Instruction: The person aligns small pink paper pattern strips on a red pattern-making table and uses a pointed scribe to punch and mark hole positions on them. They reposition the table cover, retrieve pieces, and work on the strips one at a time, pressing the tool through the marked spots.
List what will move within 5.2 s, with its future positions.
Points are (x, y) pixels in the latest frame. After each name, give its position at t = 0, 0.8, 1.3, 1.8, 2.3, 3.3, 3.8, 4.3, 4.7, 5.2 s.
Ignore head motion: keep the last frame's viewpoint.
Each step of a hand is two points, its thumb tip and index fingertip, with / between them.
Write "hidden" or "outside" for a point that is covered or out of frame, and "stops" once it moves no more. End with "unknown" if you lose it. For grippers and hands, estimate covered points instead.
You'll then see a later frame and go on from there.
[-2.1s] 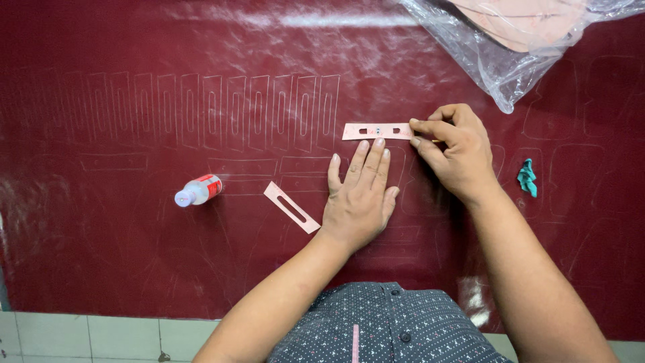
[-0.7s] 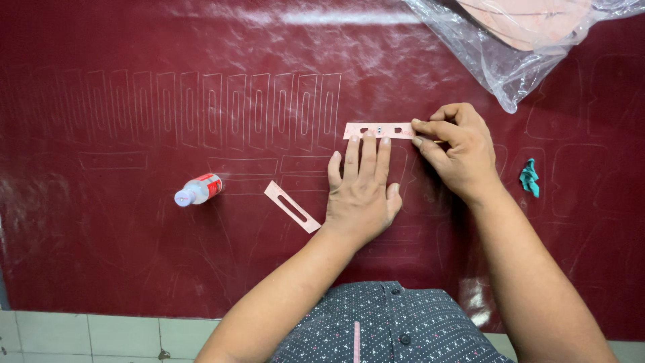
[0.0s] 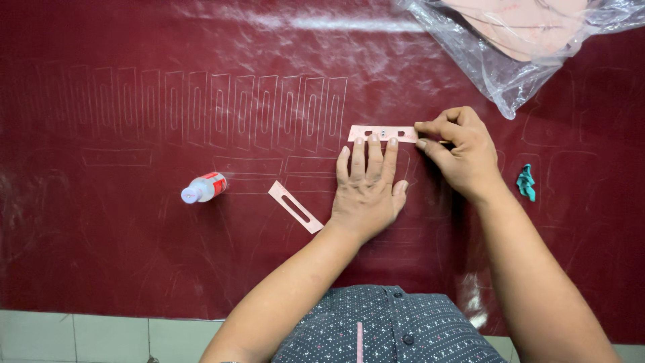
pink pattern strip with two holes: (383, 134) (383, 133) (385, 133) (358, 135) (363, 133) (410, 135) (410, 131) (408, 133) (384, 134) (385, 135)
thin brass scribe: (441, 143) (490, 102) (402, 114) (370, 128) (375, 123) (441, 144) (415, 150) (420, 157) (437, 142) (430, 144)
left hand: (404, 185)/(391, 140) (403, 185)/(390, 139) (408, 183)/(394, 139) (407, 183)/(396, 142) (407, 181)/(396, 144) (404, 130)/(387, 148) (413, 112)/(390, 140) (397, 137)/(385, 151) (394, 182)/(385, 140) (394, 188)/(385, 142)
right hand: (420, 145)/(420, 127) (469, 99)/(450, 97) (388, 122)/(387, 114) (362, 133)/(364, 130) (365, 124)/(366, 120) (433, 148)/(437, 142) (403, 151)/(399, 142) (402, 157)/(401, 149) (429, 142)/(429, 135) (421, 144)/(422, 139)

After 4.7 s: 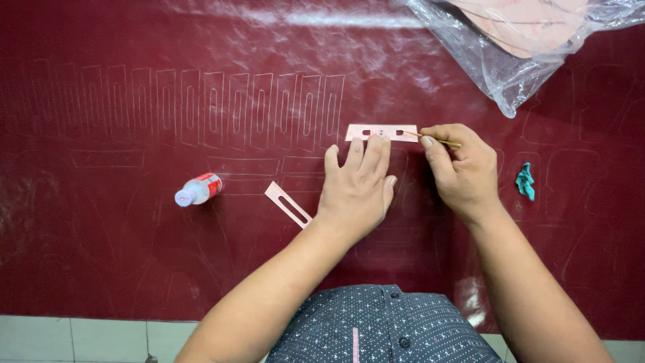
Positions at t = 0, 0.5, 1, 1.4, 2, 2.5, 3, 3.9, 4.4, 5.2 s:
pink pattern strip with two holes: (382, 132) (383, 132) (379, 132) (380, 132) (380, 132) (369, 132) (383, 115) stops
thin brass scribe: (435, 139) (429, 142) (411, 139) (410, 140) (410, 141) (392, 143) (425, 119) (429, 119) stops
left hand: (393, 180)/(383, 138) (393, 186)/(383, 140) (392, 187)/(383, 141) (393, 187)/(383, 142) (393, 188)/(384, 143) (396, 188)/(388, 155) (395, 171)/(383, 126) (391, 170)/(382, 132) stops
right hand: (427, 140)/(427, 132) (420, 141)/(420, 136) (404, 139)/(403, 133) (400, 139)/(401, 134) (399, 141)/(399, 136) (382, 143)/(382, 136) (422, 123)/(421, 108) stops

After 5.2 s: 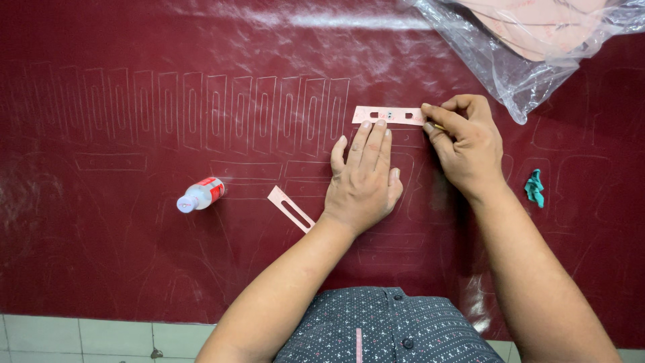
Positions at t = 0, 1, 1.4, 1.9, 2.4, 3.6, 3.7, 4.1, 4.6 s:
pink pattern strip with two holes: (389, 115) (389, 116) (387, 114) (359, 119) (364, 114) (415, 116) (414, 111) (416, 111) (389, 115)
thin brass scribe: (437, 126) (438, 127) (411, 120) (373, 110) (381, 107) (435, 129) (417, 129) (412, 132) (447, 118)
left hand: (396, 174)/(386, 133) (397, 174)/(392, 124) (402, 173)/(394, 123) (402, 176)/(398, 126) (399, 175)/(394, 136) (414, 94)/(396, 120) (416, 90)/(399, 118) (408, 94)/(389, 123) (393, 169)/(391, 122)
right hand: (427, 126)/(426, 107) (427, 127)/(427, 109) (410, 93)/(405, 90) (361, 112)/(364, 109) (371, 110)/(371, 106) (419, 130)/(422, 123) (403, 132)/(400, 123) (397, 131)/(392, 123) (436, 119)/(436, 112)

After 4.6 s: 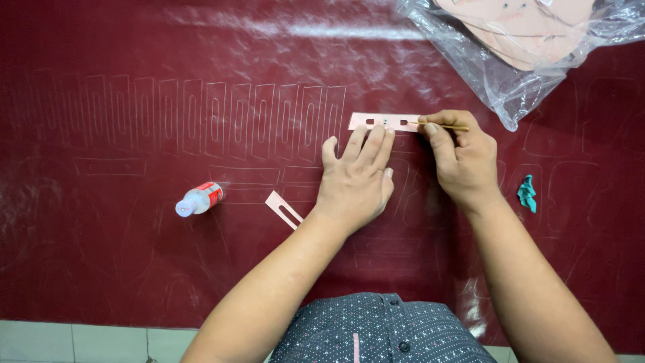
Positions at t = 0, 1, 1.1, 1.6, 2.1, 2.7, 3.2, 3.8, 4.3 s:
pink pattern strip with two holes: (385, 122) (379, 121) (379, 122) (373, 122) (368, 123) (388, 109) (385, 101) stops
thin brass scribe: (441, 125) (416, 128) (418, 127) (413, 123) (401, 129) (422, 122) (439, 118) stops
left hand: (389, 175)/(387, 129) (394, 176)/(390, 129) (394, 177)/(389, 130) (395, 176)/(389, 132) (399, 177)/(392, 145) (394, 165)/(387, 118) (393, 158)/(386, 113) (395, 160)/(387, 121) (395, 159)/(387, 121)
right hand: (431, 126)/(431, 120) (401, 130)/(401, 121) (403, 128)/(403, 120) (396, 127)/(395, 116) (386, 129)/(385, 121) (441, 116)/(432, 104) (422, 111)/(422, 95) stops

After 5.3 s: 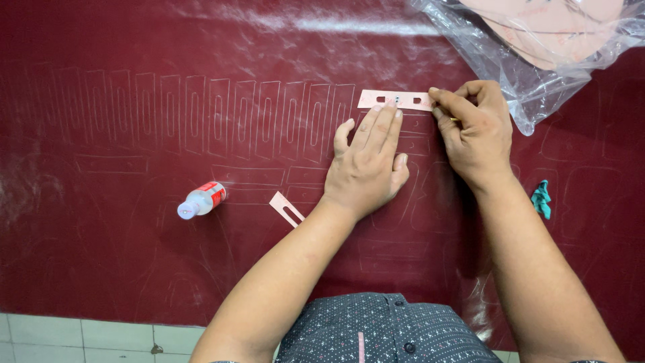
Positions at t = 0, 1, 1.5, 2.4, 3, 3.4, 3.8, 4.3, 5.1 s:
pink pattern strip with two holes: (396, 100) (397, 99) (370, 100) (419, 100) (425, 101) (423, 96) (423, 96) (396, 98) (393, 98)
thin brass scribe: (453, 119) (445, 74) (386, 88) (458, 94) (460, 113) (407, 115) (432, 112) (457, 99) (440, 99)
left hand: (403, 158)/(396, 114) (408, 157)/(404, 106) (408, 156)/(402, 115) (411, 123)/(398, 112) (419, 81)/(399, 109) (424, 63)/(406, 100) (416, 81)/(396, 106) (403, 157)/(399, 106) (405, 157)/(401, 107)
right hand: (435, 109)/(434, 93) (422, 73)/(420, 72) (374, 92)/(375, 92) (446, 95)/(450, 92) (451, 111)/(455, 108) (392, 117)/(391, 110) (420, 113)/(416, 108) (443, 101)/(447, 94) (427, 101)/(430, 96)

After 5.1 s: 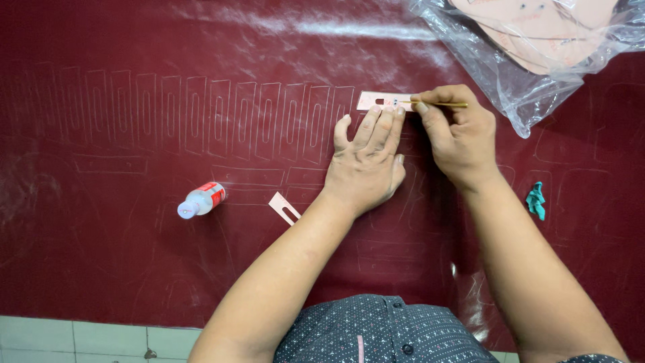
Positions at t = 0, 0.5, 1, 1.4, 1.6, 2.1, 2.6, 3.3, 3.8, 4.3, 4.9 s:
pink pattern strip with two holes: (390, 101) (389, 101) (377, 101) (374, 101) (375, 100) (386, 118) (373, 183) (363, 171) (354, 174) (356, 191) (411, 150)
thin brass scribe: (436, 103) (432, 105) (415, 100) (408, 106) (409, 100) (476, 202) (471, 227) hidden hidden (486, 55) (476, 154)
clear plastic bag of pink patterns: (530, 45) (530, 45) (530, 45) (530, 45) (530, 45) (530, 45) (530, 45) (530, 45) (530, 45) (527, 2) (542, 16)
left hand: (402, 160)/(398, 110) (403, 160)/(398, 110) (405, 158)/(397, 116) (406, 161)/(397, 130) (406, 160)/(398, 124) (391, 168)/(387, 123) (372, 225)/(373, 187) (363, 211)/(363, 173) (361, 214)/(354, 177) (363, 234)/(356, 197) (422, 199)/(412, 157)
right hand: (424, 104)/(427, 99) (416, 106)/(422, 98) (400, 103)/(403, 95) (395, 106)/(397, 101) (397, 106)/(398, 99) (479, 202)/(474, 189) (467, 220)/(476, 202) (456, 224)/(464, 203) (456, 240)/(461, 224) (477, 55)/(477, 23) (478, 163)/(478, 144)

